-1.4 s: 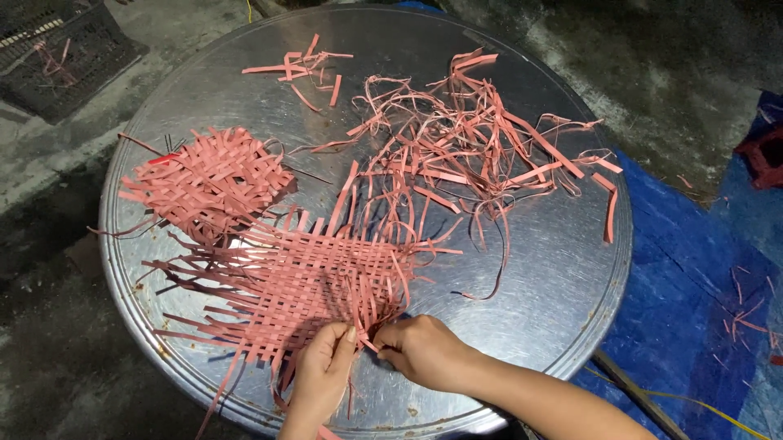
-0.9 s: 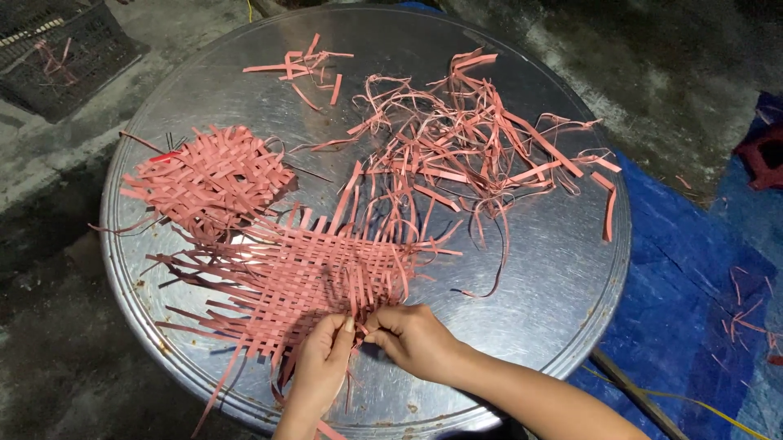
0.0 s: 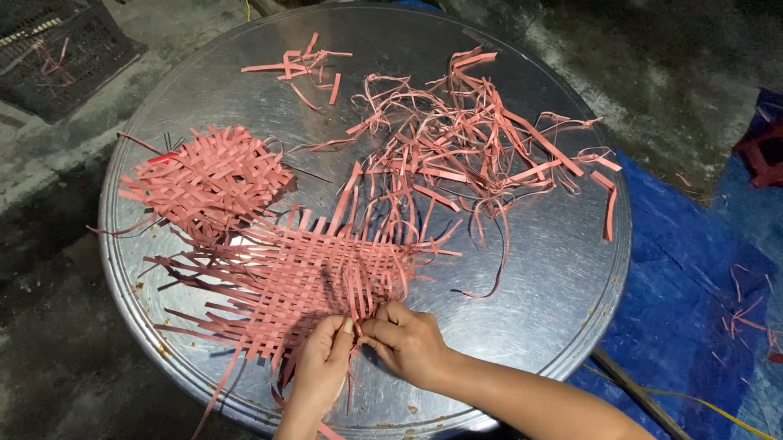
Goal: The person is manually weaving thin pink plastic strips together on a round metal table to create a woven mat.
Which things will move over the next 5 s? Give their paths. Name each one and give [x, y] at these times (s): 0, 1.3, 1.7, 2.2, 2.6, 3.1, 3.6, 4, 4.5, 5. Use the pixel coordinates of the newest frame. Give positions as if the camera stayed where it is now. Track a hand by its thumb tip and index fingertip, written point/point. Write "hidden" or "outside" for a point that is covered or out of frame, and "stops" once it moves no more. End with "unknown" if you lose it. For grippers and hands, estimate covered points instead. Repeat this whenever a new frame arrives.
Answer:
large pink woven strip mat: [311, 282] [310, 283] [310, 283] [311, 286] [317, 293] [321, 302] stops
left hand: [349, 324]/[358, 334] [354, 327]/[359, 342] [354, 326]/[356, 344] [353, 328]/[351, 349] [354, 337]/[363, 327] [371, 332]/[367, 329] [357, 337]/[355, 348] [352, 343]/[352, 342] [365, 339]/[357, 343] [369, 359]/[355, 355]
right hand: [362, 335]/[360, 328] [374, 341]/[364, 332] [376, 341]/[365, 338] [385, 335]/[356, 321] [392, 339]/[380, 342] [399, 339]/[396, 346] [398, 358]/[397, 348] [381, 342]/[365, 338] [370, 331]/[373, 339] [380, 338]/[397, 340]

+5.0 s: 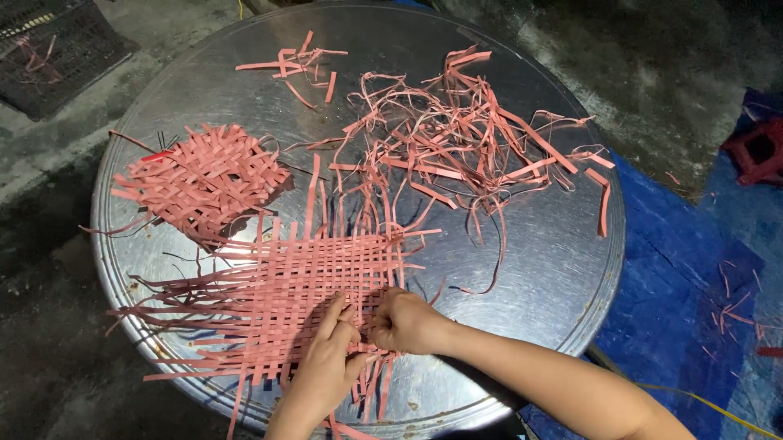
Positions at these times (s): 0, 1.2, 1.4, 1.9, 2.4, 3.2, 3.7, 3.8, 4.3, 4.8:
left hand: [369, 355]/[355, 351] [367, 359]/[357, 350] [367, 358]/[353, 350] [365, 353]/[367, 343] [401, 367]/[390, 342] [377, 350]/[376, 339] [372, 359]/[365, 346] [384, 365]/[376, 349] [401, 368]/[392, 352] [402, 369]/[394, 355]
right hand: [380, 334]/[397, 336] [379, 336]/[378, 336] [376, 338]/[374, 332] [399, 362]/[410, 368] [410, 350]/[410, 343] [396, 334]/[394, 335] [391, 322]/[399, 325] [390, 323]/[397, 325] [388, 345]/[387, 344] [397, 348]/[388, 333]

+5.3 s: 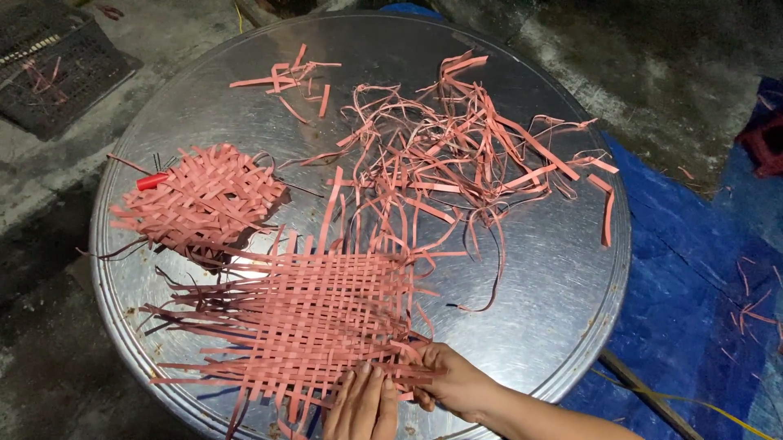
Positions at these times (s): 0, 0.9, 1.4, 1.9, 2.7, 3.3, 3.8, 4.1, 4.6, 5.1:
left hand: [397, 393]/[389, 378] [399, 390]/[392, 382] [374, 360]/[370, 343] [362, 362]/[362, 374] [367, 343]/[361, 344] [356, 354]/[358, 347] [362, 347]/[361, 350] [354, 353]/[358, 349] [357, 363]/[362, 355] [356, 362]/[359, 353]
right hand: [393, 377]/[381, 368] [392, 370]/[378, 350] [404, 353]/[393, 368] [429, 409]/[412, 402] [410, 385]/[396, 368] [378, 357]/[376, 350] [374, 346]/[378, 351] [375, 340]/[386, 355] [374, 345]/[396, 358] [375, 355]/[400, 365]

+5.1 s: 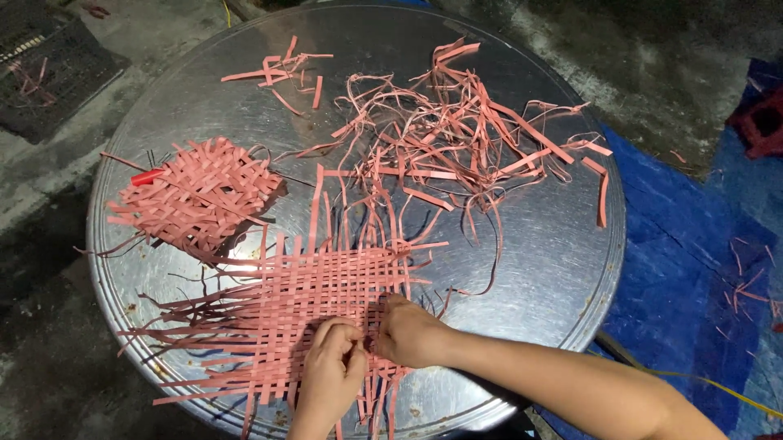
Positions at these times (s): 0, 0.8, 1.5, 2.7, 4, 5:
left hand: [356, 351]/[360, 342] [355, 350]/[358, 342] [355, 352]/[358, 343] [355, 353]/[359, 342] [368, 360]/[376, 345] [393, 368]/[387, 356]
right hand: [375, 343]/[400, 352] [377, 339]/[390, 347] [388, 357]/[388, 367] [382, 343]/[388, 351] [440, 336]/[450, 338] [410, 352]/[411, 350]

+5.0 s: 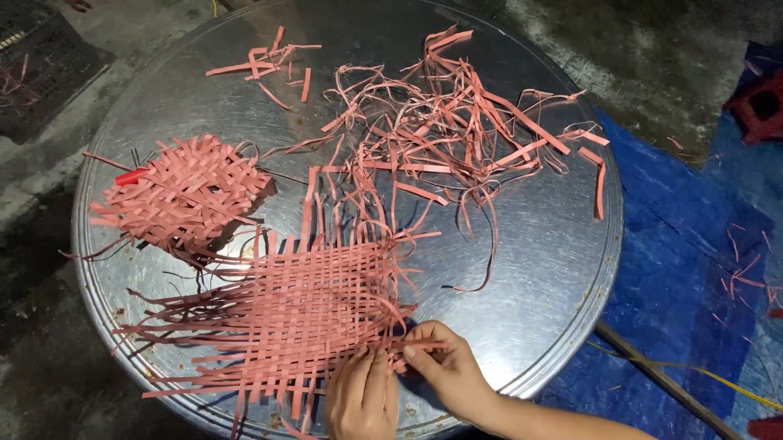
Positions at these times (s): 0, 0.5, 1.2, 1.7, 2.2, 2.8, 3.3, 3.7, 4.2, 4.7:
large pink woven strip mat: [316, 315] [313, 318] [339, 317] [340, 319] [343, 318] [339, 318] [341, 317] [332, 307] [314, 277] [312, 271]
left hand: [390, 366]/[384, 355] [384, 378]/[383, 367] [417, 399]/[409, 393] [417, 401]/[406, 394] [417, 399]/[409, 393] [413, 403]/[413, 392] [414, 400]/[413, 395] [396, 377]/[395, 367] [344, 319]/[352, 296] [342, 302]/[351, 281]
right hand: [406, 350]/[407, 348] [406, 351]/[407, 355] [405, 358]/[394, 332] [420, 371]/[397, 358] [425, 391]/[398, 370] [417, 376]/[405, 362] [417, 383]/[403, 360] [401, 356]/[410, 354] [383, 316]/[376, 314] [360, 320]/[379, 321]

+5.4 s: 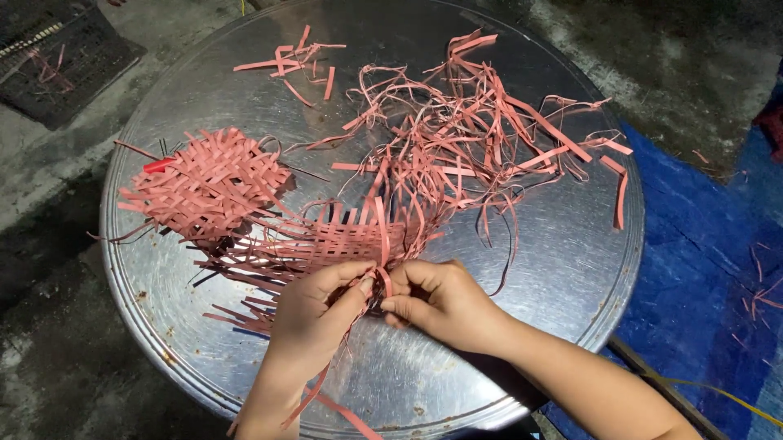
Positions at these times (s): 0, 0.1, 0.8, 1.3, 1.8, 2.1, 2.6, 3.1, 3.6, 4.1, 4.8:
left hand: [366, 286]/[373, 264] [366, 285]/[374, 264] [365, 286]/[377, 264] [371, 283]/[384, 274] [374, 284]/[387, 275] [371, 289]/[388, 276] [379, 288]/[389, 270] [376, 291]/[392, 269] [374, 289]/[388, 279] [386, 286]/[397, 273] [393, 286]/[389, 273]
right hand: [382, 304]/[391, 306] [383, 300]/[389, 314] [386, 310]/[389, 288] [385, 289]/[393, 279] [384, 286]/[376, 280] [394, 281]/[383, 275] [388, 289]/[385, 290] [389, 284]/[389, 289] [395, 288]/[383, 286] [398, 284]/[392, 282] [401, 288]/[401, 273]

